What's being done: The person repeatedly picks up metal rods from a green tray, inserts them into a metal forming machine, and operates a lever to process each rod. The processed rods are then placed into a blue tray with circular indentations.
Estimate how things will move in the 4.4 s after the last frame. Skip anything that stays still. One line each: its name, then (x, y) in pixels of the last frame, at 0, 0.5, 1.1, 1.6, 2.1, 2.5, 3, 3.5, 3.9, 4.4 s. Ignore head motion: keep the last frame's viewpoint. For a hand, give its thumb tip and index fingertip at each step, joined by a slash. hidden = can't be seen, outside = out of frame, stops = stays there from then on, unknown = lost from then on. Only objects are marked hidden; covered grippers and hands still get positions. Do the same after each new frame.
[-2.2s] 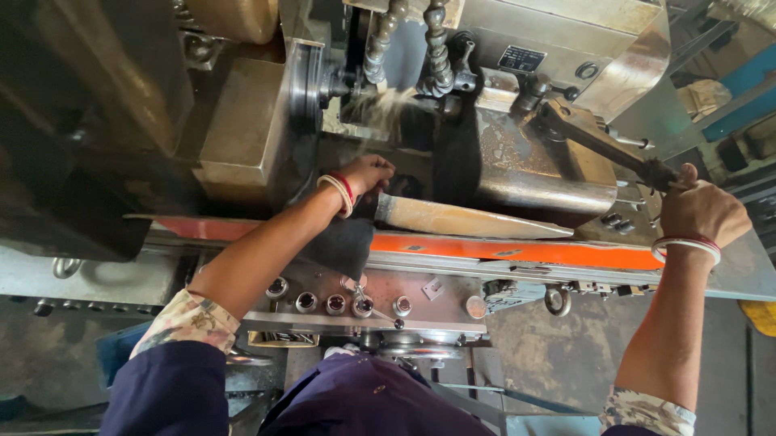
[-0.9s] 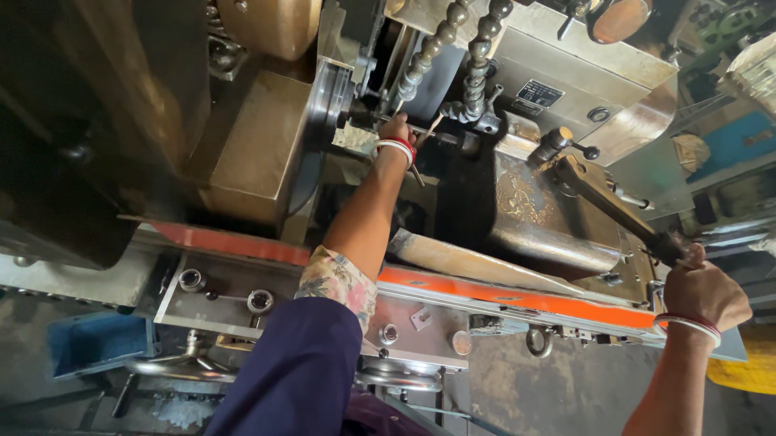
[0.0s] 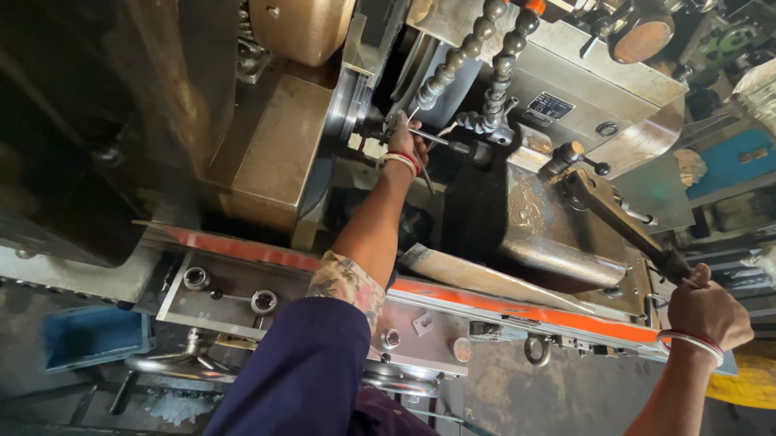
long dark machine lever: (630, 230) (620, 232) (631, 224) (633, 224) (628, 227) (612, 227) hidden hidden hidden hidden
steel rod: (427, 137) (418, 137) (410, 159) (414, 140) (415, 140) (423, 169) (253, 298) outside outside outside
steel rod: (423, 170) (424, 178) (426, 180) (420, 134) (425, 134) (406, 152) (360, 196) hidden hidden hidden
small metal clamp collar: (392, 125) (392, 118) (378, 152) (375, 139) (377, 140) (400, 130) outside outside outside outside
left hand: (402, 105)/(420, 120) (397, 109)/(403, 113) (398, 139)/(412, 142) (396, 115)/(392, 113) (393, 113)/(394, 112) (439, 135)/(441, 121) (36, 315)/(28, 310) outside outside outside
right hand: (705, 269)/(695, 298) (680, 284)/(681, 301) (711, 264)/(706, 286) (712, 262)/(708, 289) (684, 272)/(720, 270) (381, 341)/(396, 334) (221, 334)/(217, 297) outside outside outside

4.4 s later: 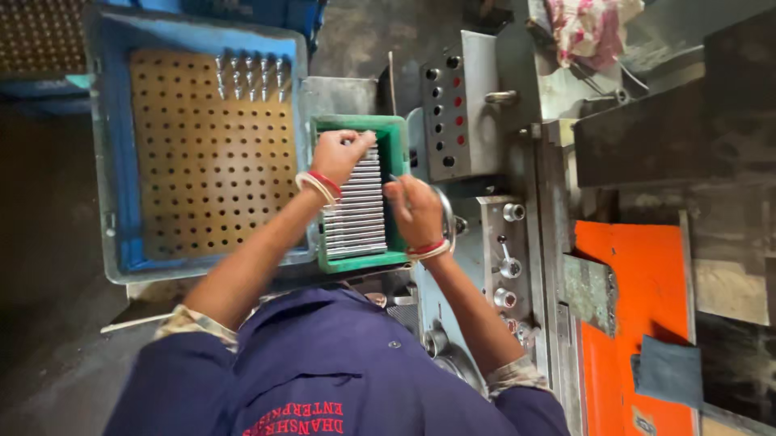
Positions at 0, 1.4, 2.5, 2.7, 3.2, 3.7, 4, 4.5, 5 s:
steel rod: (341, 170) (220, 85) hidden hidden hidden hidden hidden hidden hidden
steel rod: hidden (347, 248) (379, 241) (388, 236) (384, 260) (386, 275) (406, 288) (321, 190) (413, 228)
small metal clamp collar: (350, 142) hidden (381, 207) (392, 226) (393, 249) (397, 265) (419, 278) (324, 178) (432, 201)
small hex key: (395, 180) hidden hidden (393, 283) (411, 289) (410, 291) (416, 311) hidden hidden
left hand: (376, 139)/(369, 155) (227, 82)/(218, 79) (376, 201)/(383, 210) (411, 229)/(406, 227) (414, 254)/(403, 267) (420, 266)/(406, 281) (445, 281)/(420, 293) (327, 164)/(328, 172) (447, 184)/(447, 185)
right hand: (390, 186)/(395, 189) (348, 254)/(357, 251) (384, 271)/(393, 272) (382, 293)/(394, 288) (415, 304)/(417, 298) (415, 302)/(408, 323) (418, 325)/(413, 353) (463, 398)/(449, 399) outside

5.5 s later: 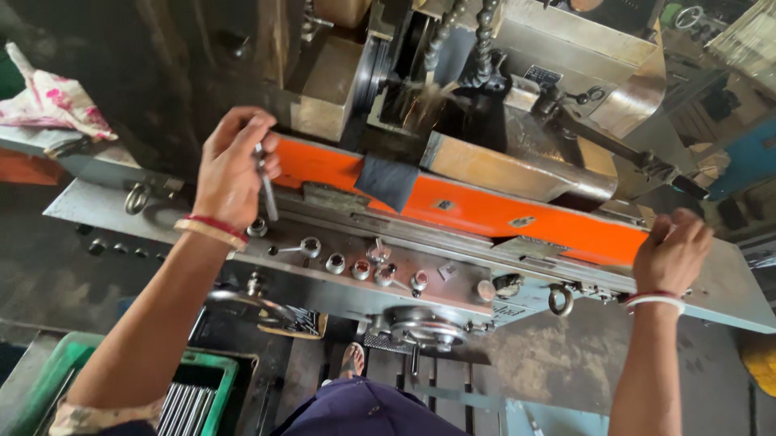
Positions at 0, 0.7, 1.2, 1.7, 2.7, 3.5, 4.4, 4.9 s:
long dark machine lever: (628, 153) (613, 146) (614, 148) (613, 148) (615, 149) (610, 149) (623, 150) (619, 143)
steel rod: hidden (435, 88) (435, 88) (435, 88) (447, 97) (435, 94) (422, 101) (427, 95)
steel rod: (266, 185) (396, 137) (392, 153) (392, 156) (440, 129) (438, 129) (429, 96) (435, 89)
small metal clamp collar: (258, 150) (394, 90) hidden hidden (424, 92) hidden (406, 87) (405, 85)
small metal clamp collar: hidden hidden (408, 74) (408, 74) (408, 74) (408, 69) (392, 84) (396, 82)
left hand: (261, 120)/(265, 123) (405, 96)/(402, 97) (400, 120)/(400, 120) (403, 119)/(402, 121) (428, 77)/(433, 95) (417, 80)/(420, 86) (410, 82)/(410, 82) (420, 74)/(417, 75)
right hand: (667, 228)/(673, 224) (674, 166)/(677, 194) (674, 164)/(679, 196) (676, 167)/(682, 201) (684, 168)/(687, 199) (670, 172)/(676, 198) (691, 163)/(700, 192) (661, 169)/(692, 168)

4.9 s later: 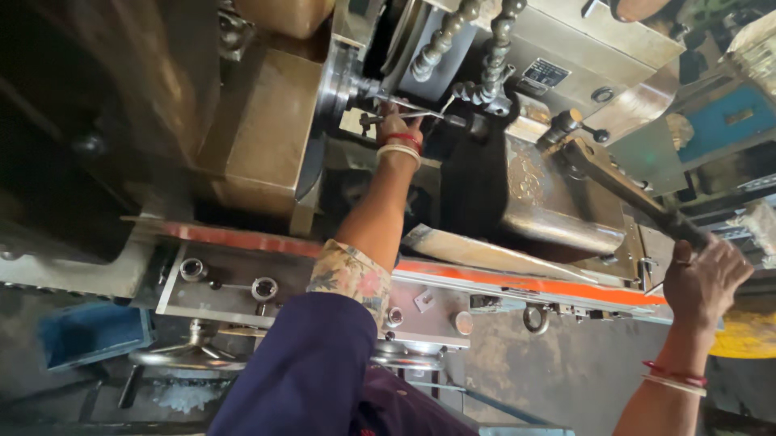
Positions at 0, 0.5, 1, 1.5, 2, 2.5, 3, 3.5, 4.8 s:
steel rod: (409, 115) (446, 149) (261, 303) outside outside outside outside outside hidden
steel rod: (420, 109) (417, 115) (413, 123) stops
small metal clamp collar: (371, 120) (423, 131) outside outside outside outside outside outside outside
left hand: (401, 85)/(397, 81) (465, 116)/(475, 102) outside outside outside outside outside outside outside
right hand: (678, 240)/(710, 239) (438, 304)/(445, 301) (224, 319)/(214, 279) outside outside outside outside outside outside

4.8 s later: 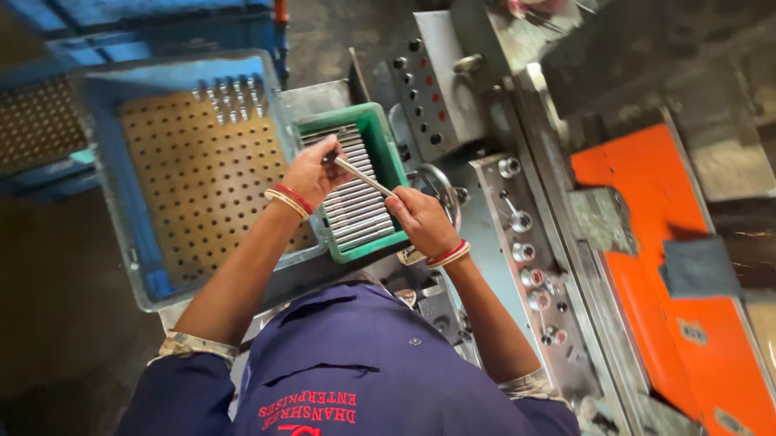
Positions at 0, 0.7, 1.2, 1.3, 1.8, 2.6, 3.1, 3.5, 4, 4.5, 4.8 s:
steel rod: (363, 177) (393, 202) (392, 215) (390, 217) (391, 222) (539, 166) (757, 230) (686, 261) (674, 270) (681, 268) (704, 276)
small metal clamp collar: (330, 157) (397, 189) (399, 202) (398, 203) (415, 181) (557, 123) outside hidden hidden hidden hidden
small hex key: hidden (425, 237) (418, 229) (415, 230) (432, 218) hidden hidden hidden hidden hidden hidden
left hand: (331, 135)/(337, 150) (425, 183)/(406, 194) (419, 202)/(410, 218) (420, 203)/(407, 222) (413, 162)/(409, 177) (575, 113)/(572, 113) outside (754, 253)/(747, 254) (723, 271)/(712, 269) (726, 271)/(718, 270) outside/(773, 268)
right hand: (390, 198)/(396, 208) (430, 244)/(425, 249) (426, 244)/(429, 231) (419, 243)/(423, 239) (444, 224)/(444, 255) outside outside outside outside outside outside

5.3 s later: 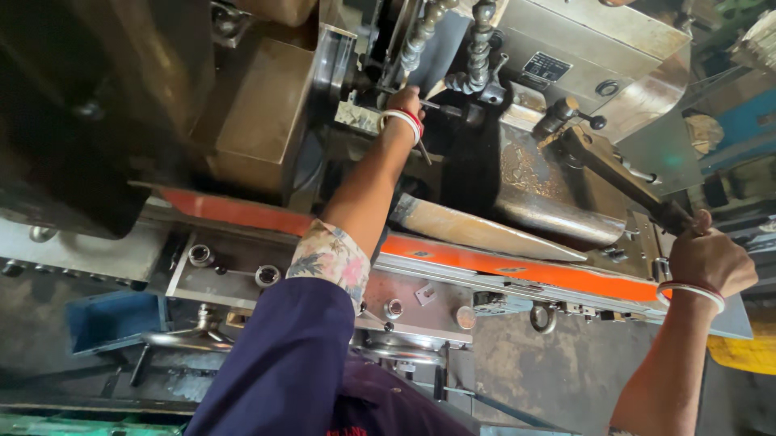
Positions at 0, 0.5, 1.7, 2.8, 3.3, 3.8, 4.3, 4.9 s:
steel rod: (430, 104) (426, 102) (402, 107) (404, 105) (402, 114) (290, 154) (23, 388) outside
steel rod: (422, 147) (419, 143) (424, 144) (410, 97) (413, 97) (413, 97) hidden hidden
small metal clamp collar: (388, 90) (388, 87) (377, 87) (359, 98) (361, 104) (192, 188) outside outside
small hex key: hidden hidden hidden hidden hidden hidden (153, 344) outside
left hand: (417, 76)/(422, 89) (406, 72)/(411, 85) (396, 79)/(406, 87) (386, 77)/(386, 76) (384, 78)/(392, 81) (326, 159)/(281, 124) (12, 351)/(36, 364) outside
right hand: (707, 216)/(702, 246) (707, 226)/(702, 247) (695, 236)/(690, 263) (714, 225)/(710, 257) (681, 240)/(728, 231) (262, 296)/(260, 276) (139, 333)/(150, 330) outside/(20, 434)

